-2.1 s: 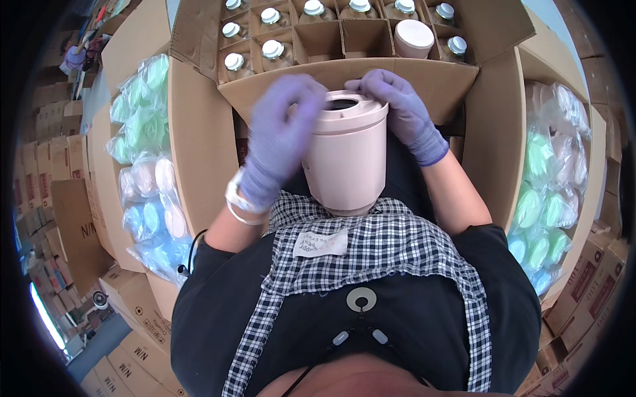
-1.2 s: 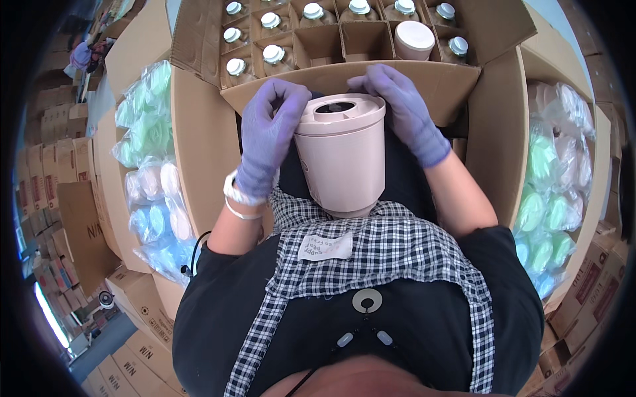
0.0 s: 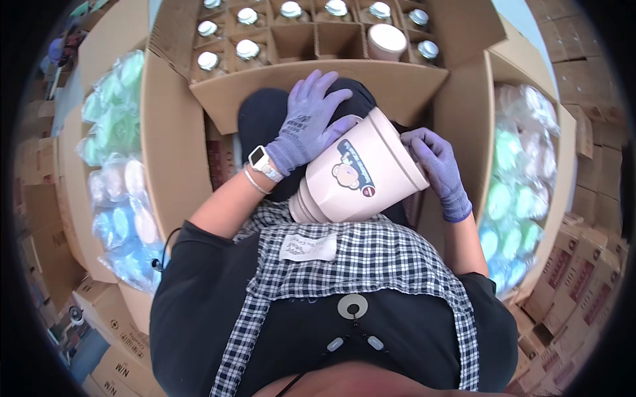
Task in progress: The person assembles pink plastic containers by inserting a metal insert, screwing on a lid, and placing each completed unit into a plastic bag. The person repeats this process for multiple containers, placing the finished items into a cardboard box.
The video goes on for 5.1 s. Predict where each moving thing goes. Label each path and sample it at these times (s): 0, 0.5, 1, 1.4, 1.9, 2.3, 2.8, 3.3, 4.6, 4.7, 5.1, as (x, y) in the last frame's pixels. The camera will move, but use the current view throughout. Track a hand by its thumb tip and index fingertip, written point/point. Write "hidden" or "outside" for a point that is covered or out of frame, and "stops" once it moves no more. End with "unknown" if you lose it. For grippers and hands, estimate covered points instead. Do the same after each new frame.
pink thermos body with handle: (356, 174) (362, 203) (322, 134) (237, 84) (220, 85) (210, 83) (219, 68) (271, 58) (307, 161) (309, 161) (312, 165)
pink threaded base ring: (400, 148) (411, 221) (320, 77) (255, 83) (190, 97) (153, 109) (131, 85) (186, 58) (330, 212) (331, 211) (336, 221)
pink cup lid: (387, 42) (387, 42) (387, 42) (387, 42) (384, 40) (298, 79) (344, 120) (352, 114) (309, 97) stops
clear plastic bag: (508, 105) (508, 105) (508, 105) (508, 105) (508, 105) (508, 105) (508, 105) (508, 105) (524, 112) (519, 105) hidden
left hand: (340, 111)/(339, 84) (352, 192)/(361, 167) (242, 144)/(273, 112) (214, 129)/(262, 107) (200, 133)/(238, 103) (211, 135)/(240, 105) (213, 144)/(247, 120) (242, 127)/(274, 113) (320, 169)/(346, 164) (321, 170)/(348, 163) (325, 158)/(370, 130)
right hand: (407, 132)/(398, 130) (405, 285)/(412, 168) (395, 159)/(388, 81) (282, 56)/(258, 36) (378, 48)/(376, 22) (315, 96)/(332, 20) (355, 148)/(351, 68) (404, 123)/(357, 86) (547, 124)/(553, 116) (533, 107)/(536, 97) unknown

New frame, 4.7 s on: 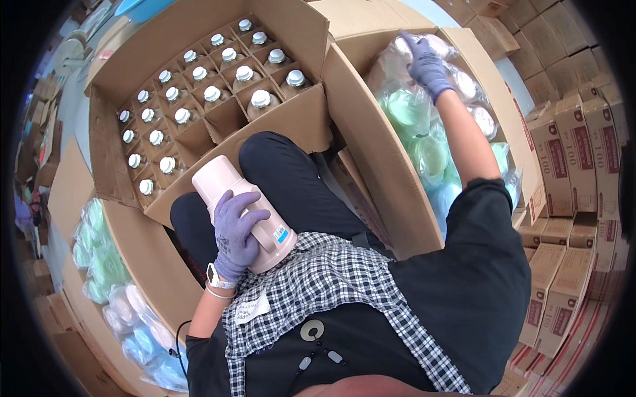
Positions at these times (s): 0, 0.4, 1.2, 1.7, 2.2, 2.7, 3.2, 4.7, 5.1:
pink thermos body with handle: (254, 226) (253, 229) (257, 229) (257, 229) (257, 229) (225, 253) (124, 250) hidden hidden
pink cup lid: (217, 180) (211, 177) (215, 182) (215, 182) (215, 182) (183, 205) (106, 229) hidden (115, 265)
clear plastic bag: (396, 60) outside (170, 89) (230, 188) (231, 231) (202, 256) (115, 251) hidden hidden
pink cup lid: (402, 55) (402, 55) (402, 55) (402, 55) (402, 55) (402, 55) (402, 55) (392, 45) (399, 48)
left hand: (251, 229)/(264, 213) (237, 219)/(248, 181) (148, 131)/(142, 118) (228, 237)/(219, 238) (245, 297)/(254, 295) (193, 264)/(195, 253) (116, 277)/(105, 267) (116, 251)/(108, 236) (254, 209)/(243, 175)

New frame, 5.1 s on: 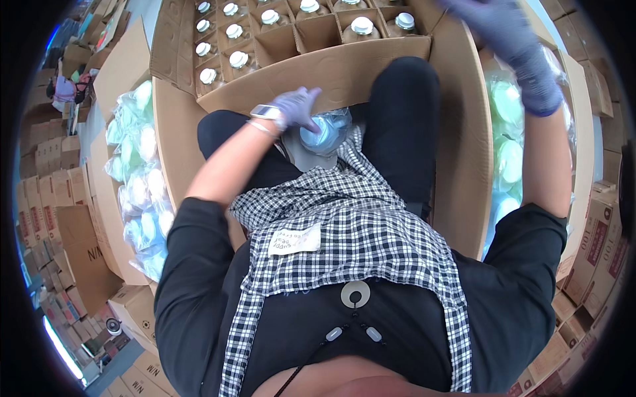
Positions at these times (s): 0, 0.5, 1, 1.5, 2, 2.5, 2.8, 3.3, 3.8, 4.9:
blue thermos in plastic wrap: (322, 135) (323, 142) (410, 27) (500, 37) (490, 42) stops
pink thermos body with handle: (500, 58) (507, 62) (507, 62) (506, 63) (505, 64) (548, 32) (306, 16) (189, 100) (230, 78) (366, 30)
pink cup lid: (519, 47) (525, 55) (525, 55) (525, 55) (515, 47) hidden (461, 29) (373, 20) (361, 24) (361, 24)
pink threaded base ring: hidden hidden hidden hidden hidden hidden (199, 25) (138, 147) (164, 115) (219, 29)
left hand: (316, 130)/(318, 93) (318, 153)/(322, 127) (171, 95)/(190, 71) (179, 99)/(197, 83) (215, 105)/(223, 96) (280, 79)/(287, 64) (260, 73)/(258, 39) (154, 141)/(160, 125) (177, 121)/(187, 100) (258, 69)/(244, 57)
right hand: (435, 2)/outside (339, 140)/(339, 133) (436, 82)/(432, 73) (502, 67)/(502, 63) (505, 46)/(514, 49) unknown

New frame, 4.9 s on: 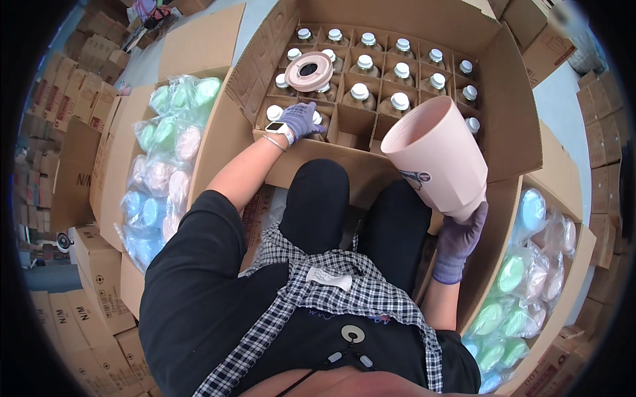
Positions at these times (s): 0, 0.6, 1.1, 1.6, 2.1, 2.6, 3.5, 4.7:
pink thermos body with handle: (437, 159) (377, 221) (335, 249) (277, 263) (281, 265) (290, 274) (279, 238) (287, 230)
silver thermos insert with white cap: (315, 121) (298, 237) (304, 234) (352, 194) (328, 205) (330, 216) (350, 196) (352, 190)
left hand: (322, 129)/(315, 109) (288, 259)/(291, 165) (296, 274)/(289, 233) (236, 227)/(274, 185) (309, 260)/(291, 187) (312, 263)/(322, 203) (334, 233)/(327, 169) (322, 237)/(320, 171)
right hand: (486, 209)/(479, 185) (464, 211)/(453, 170) (390, 211)/(379, 207) (298, 300)/(308, 247) (286, 286)/(307, 226) (293, 306)/(276, 258) (298, 261)/(299, 205) (291, 255)/(284, 182)

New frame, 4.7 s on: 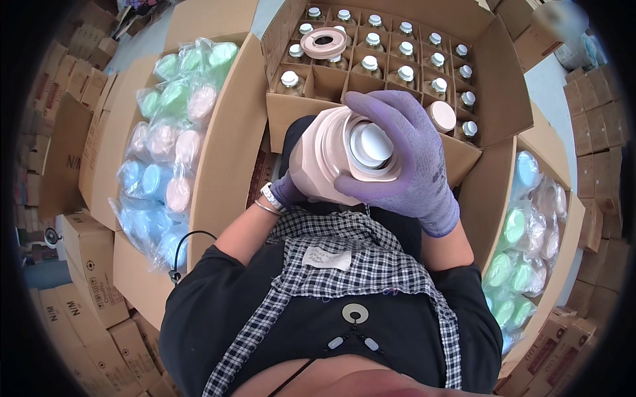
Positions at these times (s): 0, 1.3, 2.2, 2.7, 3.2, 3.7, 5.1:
pink thermos body with handle: (336, 156) (329, 119) (336, 108) (300, 120) (336, 109) (314, 126) (336, 120)
pink cup lid: (441, 116) (441, 116) (441, 116) (441, 116) (441, 116) (441, 116) (389, 141)
silver thermos insert with white cap: (371, 144) (361, 109) (388, 90) (342, 111) (368, 90) (342, 127) hidden
left hand: (350, 182)/(346, 121) (350, 157)/(331, 98) (367, 149)/(352, 84) (334, 166)/(320, 112) (358, 155)/(345, 85) (336, 158)/(323, 110) (290, 156)/(293, 127)
right hand: (343, 177)/(355, 93) (332, 120)/(334, 69) (344, 108)/(360, 53) (309, 127)/(298, 83) (340, 128)/(372, 33) (312, 144)/(311, 88) (401, 128)/(383, 116)

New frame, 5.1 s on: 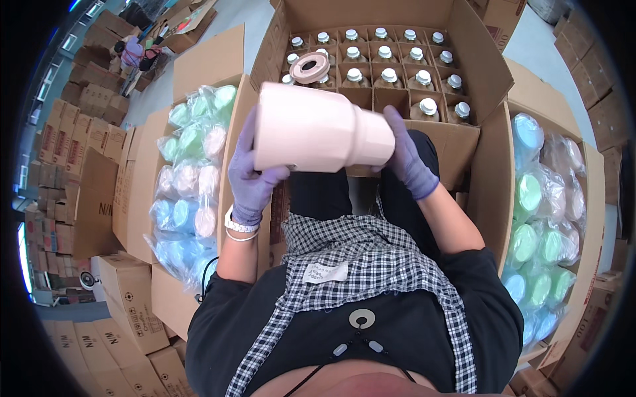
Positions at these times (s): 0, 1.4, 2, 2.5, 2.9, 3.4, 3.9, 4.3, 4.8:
pink thermos body with handle: (306, 129) (363, 181) (365, 178) (360, 181) (355, 172) (359, 181) (356, 178) (350, 203) (370, 220)
pink cup lid: (373, 139) hidden (366, 213) (360, 213) (353, 205) (357, 214) (356, 217) (347, 230) (339, 242)
pink threaded base ring: (309, 67) (345, 89) (364, 138) (359, 145) (357, 135) (359, 147) (354, 140) (342, 164) (395, 193)
left hand: (279, 167)/(280, 144) (338, 126)/(340, 110) (350, 160)/(359, 133) (345, 165)/(358, 152) (346, 138)/(354, 119) (341, 151)/(352, 152) (323, 121)/(335, 121) (349, 130)/(368, 131) (368, 193)/(362, 171)
right hand: (377, 124)/(364, 119) (362, 115)/(372, 84) (380, 156)/(374, 134) (389, 140)/(371, 143) (384, 125)/(375, 116) (388, 141)/(376, 153) (380, 142)/(377, 114) (360, 212)/(343, 184) (385, 206)/(374, 157)

